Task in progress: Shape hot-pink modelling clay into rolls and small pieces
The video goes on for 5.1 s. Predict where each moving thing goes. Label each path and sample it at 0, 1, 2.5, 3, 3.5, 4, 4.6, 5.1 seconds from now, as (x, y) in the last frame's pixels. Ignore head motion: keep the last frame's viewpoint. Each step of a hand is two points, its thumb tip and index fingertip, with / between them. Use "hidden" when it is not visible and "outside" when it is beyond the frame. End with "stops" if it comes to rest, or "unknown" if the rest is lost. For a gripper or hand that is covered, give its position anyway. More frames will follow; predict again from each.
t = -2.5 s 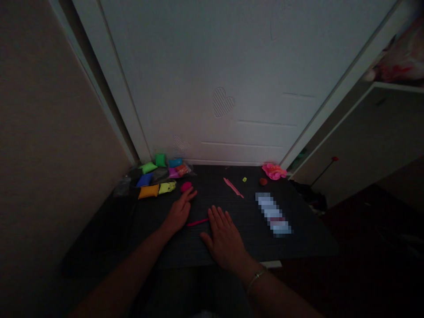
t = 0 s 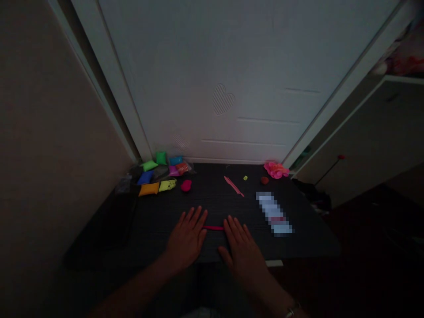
left hand: (207, 227)/(208, 210) (223, 235)/(224, 214) (212, 236)/(216, 215) (208, 231)/(212, 212) (207, 208)/(205, 194) (209, 211)/(207, 196) (193, 205)/(194, 190) (204, 224)/(207, 216)
right hand: (220, 242)/(223, 218) (233, 236)/(235, 216) (220, 242)/(220, 219) (222, 238)/(223, 216) (217, 209)/(220, 194) (213, 212)/(217, 197) (236, 207)/(236, 193) (247, 226)/(244, 226)

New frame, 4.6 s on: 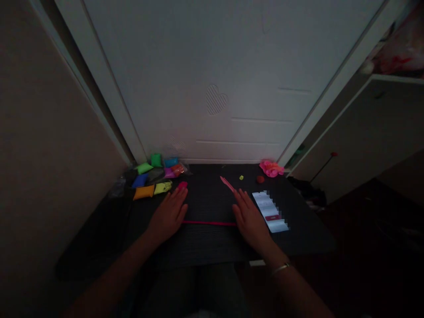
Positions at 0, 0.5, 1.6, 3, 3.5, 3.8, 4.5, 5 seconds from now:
hot-pink clay roll: (209, 223) (214, 226) (208, 207) (216, 205) (205, 210) (209, 206) (202, 203) (207, 206)
left hand: (189, 208)/(190, 193) (200, 227)/(204, 219) (198, 188)/(199, 186) (214, 206)/(217, 205) (197, 191)/(198, 187) (203, 195)/(206, 193) (206, 199)/(207, 195) (212, 207)/(216, 203)
right hand: (232, 208)/(232, 194) (244, 227)/(241, 227) (214, 221)/(212, 219) (218, 209)/(216, 205) (207, 217)/(204, 206) (213, 212)/(208, 205) (213, 217)/(208, 205) (219, 206)/(219, 191)

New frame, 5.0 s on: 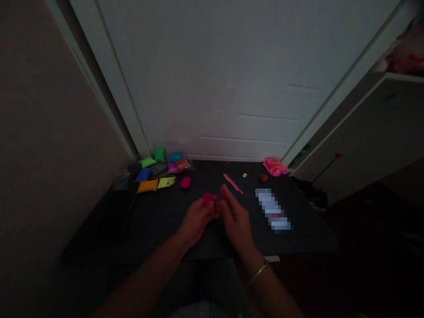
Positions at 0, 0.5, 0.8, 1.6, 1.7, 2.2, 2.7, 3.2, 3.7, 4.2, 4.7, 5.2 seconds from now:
hot-pink clay roll: (210, 201) (202, 208) (204, 213) (204, 214) (204, 214) (209, 210) (211, 211) (212, 212) (213, 213) (209, 229) (211, 226) (210, 221)
left hand: (216, 202)/(219, 199) (200, 192)/(207, 182) (201, 195)/(206, 180) (195, 202)/(208, 189) (195, 200)/(209, 189) (195, 199)/(206, 191) (221, 218)/(220, 201) (219, 220)/(219, 203) (202, 214)/(202, 196) (186, 207)/(187, 194) stops
right hand: (222, 202)/(223, 187) (207, 208)/(207, 192) (210, 209)/(211, 189) (194, 217)/(201, 190) (214, 201)/(217, 180) (221, 217)/(214, 209) (220, 221)/(217, 203) (219, 225)/(219, 206) (221, 213)/(224, 196) (205, 219)/(211, 201) (205, 214)/(210, 197) (205, 208)/(210, 193)

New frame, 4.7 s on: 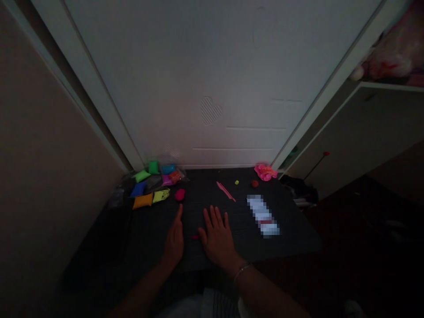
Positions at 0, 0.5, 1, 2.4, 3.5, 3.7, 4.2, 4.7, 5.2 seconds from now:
hot-pink clay roll: (206, 237) (205, 232) (205, 229) (211, 236) (211, 234) (210, 226) stops
left hand: (179, 220)/(181, 207) (180, 220)/(182, 207) (179, 220)/(182, 207) (213, 250)/(212, 226) (201, 238)/(203, 219) (200, 229)/(199, 212) (207, 250)/(209, 226) (207, 232)/(210, 214) (196, 221)/(196, 202)
right hand: (200, 225)/(204, 207) (200, 219)/(205, 203) (199, 217)/(204, 202) (212, 244)/(211, 223) (219, 237)/(223, 216) (219, 226)/(225, 209) (214, 244)/(214, 223) (210, 229)/(213, 213) (219, 218)/(222, 202)

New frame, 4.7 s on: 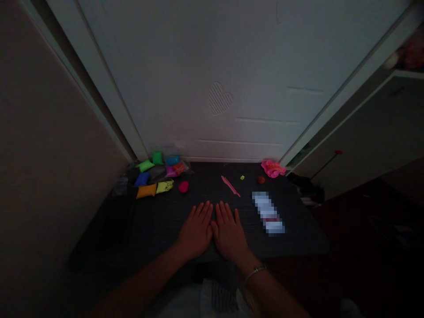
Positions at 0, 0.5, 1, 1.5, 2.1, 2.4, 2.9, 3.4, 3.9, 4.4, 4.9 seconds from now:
hot-pink clay roll: (211, 219) (211, 218) (212, 227) (211, 221) (209, 220) (210, 221) (207, 216) (206, 210) (206, 211) (206, 217) (207, 211)
left hand: (209, 226)/(213, 208) (199, 214)/(199, 195) (205, 237)/(210, 217) (204, 234)/(208, 215) (193, 227)/(195, 208) (187, 225)/(188, 214) (185, 220)/(185, 210) (200, 221)/(204, 206) (200, 225)/(203, 208) (198, 230)/(201, 212) (197, 228)/(198, 210)
right hand: (213, 223)/(216, 207) (222, 213)/(227, 197) (209, 234)/(208, 215) (209, 230)/(210, 212) (221, 223)/(225, 204) (237, 228)/(233, 219) (232, 221)/(228, 211) (205, 222)/(204, 206) (205, 225)/(204, 208) (204, 231)/(205, 213) (205, 229)/(209, 210)

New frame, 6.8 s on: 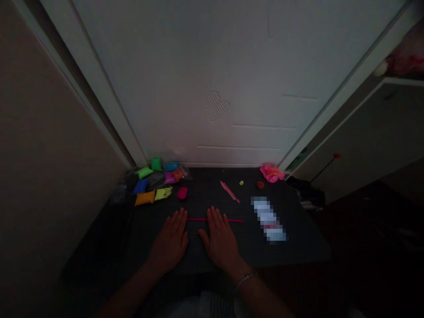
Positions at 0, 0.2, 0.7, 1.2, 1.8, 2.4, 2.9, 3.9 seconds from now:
left hand: (185, 234)/(186, 215) (178, 233)/(178, 213) (186, 235)/(189, 216) (184, 234)/(185, 214) (184, 235)/(184, 215) (200, 243)/(206, 222) (199, 241)/(204, 221) (186, 236)/(187, 216)
right hand: (203, 231)/(210, 211) (216, 232)/(224, 213) (214, 242)/(219, 220) (216, 234)/(223, 215) (217, 231)/(224, 212) (203, 241)/(203, 221) (204, 237)/(206, 218) (218, 234)/(224, 215)

